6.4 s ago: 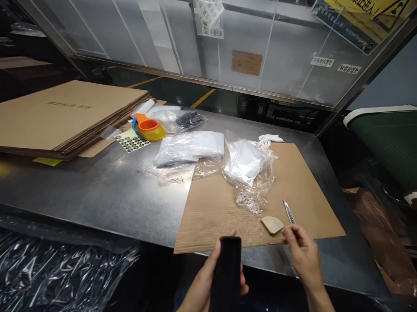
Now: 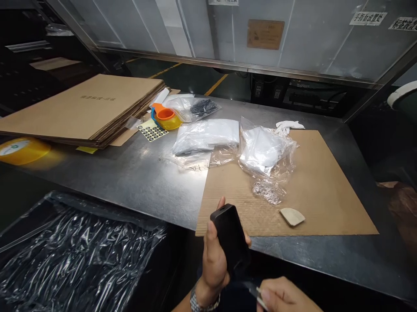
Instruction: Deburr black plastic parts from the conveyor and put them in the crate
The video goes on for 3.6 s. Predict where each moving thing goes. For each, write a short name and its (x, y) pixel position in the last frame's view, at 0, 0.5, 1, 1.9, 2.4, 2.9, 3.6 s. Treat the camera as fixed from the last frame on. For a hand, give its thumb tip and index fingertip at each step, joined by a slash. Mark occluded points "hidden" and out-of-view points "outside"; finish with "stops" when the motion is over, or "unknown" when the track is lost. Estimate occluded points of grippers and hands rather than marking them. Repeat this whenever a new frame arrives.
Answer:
black plastic housing: (231, 240) (254, 253) (263, 276) (267, 287) (264, 284) (262, 282) (259, 280)
metal utility knife: hidden (264, 276) (270, 259) (279, 247) (291, 233) (278, 269) (300, 256)
left hand: (211, 219)/(221, 200) (248, 220)/(265, 230) (257, 230)/(273, 237) (263, 244)/(281, 271) (259, 240)/(278, 275) unknown

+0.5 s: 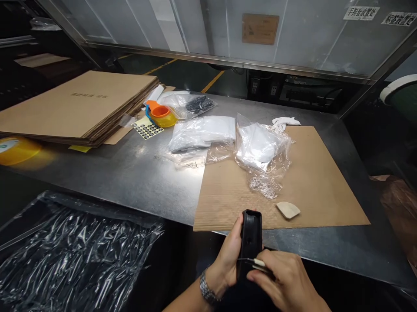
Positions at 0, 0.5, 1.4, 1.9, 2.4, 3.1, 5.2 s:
black plastic housing: (250, 244) (259, 266) (263, 276) (260, 272) (258, 271) (255, 270) (254, 256)
metal utility knife: (259, 264) (266, 249) (275, 238) (286, 224) (274, 258) (295, 246) hidden
left hand: (244, 213)/(260, 222) (252, 223)/(269, 229) (259, 236)/(276, 260) (255, 232)/(273, 263) unknown
right hand: (253, 270)/(261, 278) (257, 251)/(266, 259) (268, 238)/(277, 254) (271, 227)/(275, 240) (258, 266)/(267, 270) (277, 232)/(281, 245) unknown

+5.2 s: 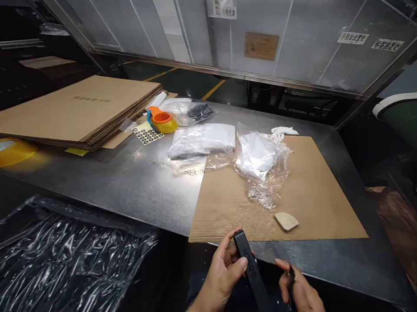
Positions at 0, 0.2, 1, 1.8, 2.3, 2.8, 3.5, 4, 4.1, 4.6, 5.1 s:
black plastic housing: (252, 272) (252, 275) (254, 276) (254, 278) (255, 280) (255, 279) hidden hidden hidden hidden hidden
metal utility knife: hidden (275, 270) (269, 270) (270, 264) (268, 266) (272, 254) (310, 207) stops
left hand: (248, 256)/(242, 229) (253, 264)/(243, 232) (254, 267)/(244, 235) (254, 268)/(246, 237) (256, 274)/(247, 240) (256, 272)/(249, 242) unknown

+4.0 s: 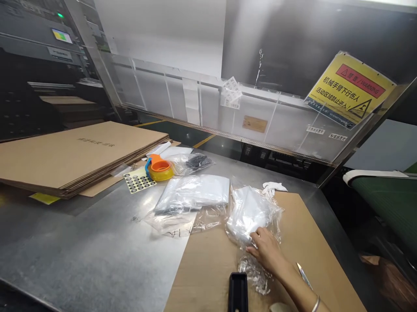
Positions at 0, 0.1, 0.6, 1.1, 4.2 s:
right hand: (251, 247)/(252, 243) (251, 240)/(251, 241) (252, 229)/(254, 230) (257, 221)/(259, 225) outside

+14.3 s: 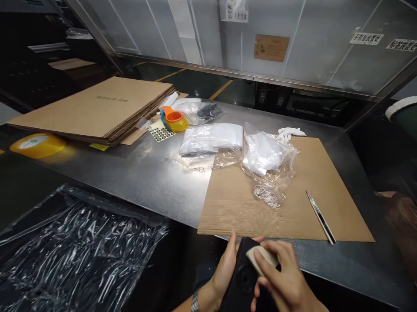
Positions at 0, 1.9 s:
beige fan-shaped pad: (262, 258) (274, 260)
black plastic housing: (244, 276) (233, 247)
left hand: (237, 230)/(268, 248) (234, 219)/(238, 222)
right hand: (268, 273)/(255, 253) (277, 268)/(272, 256)

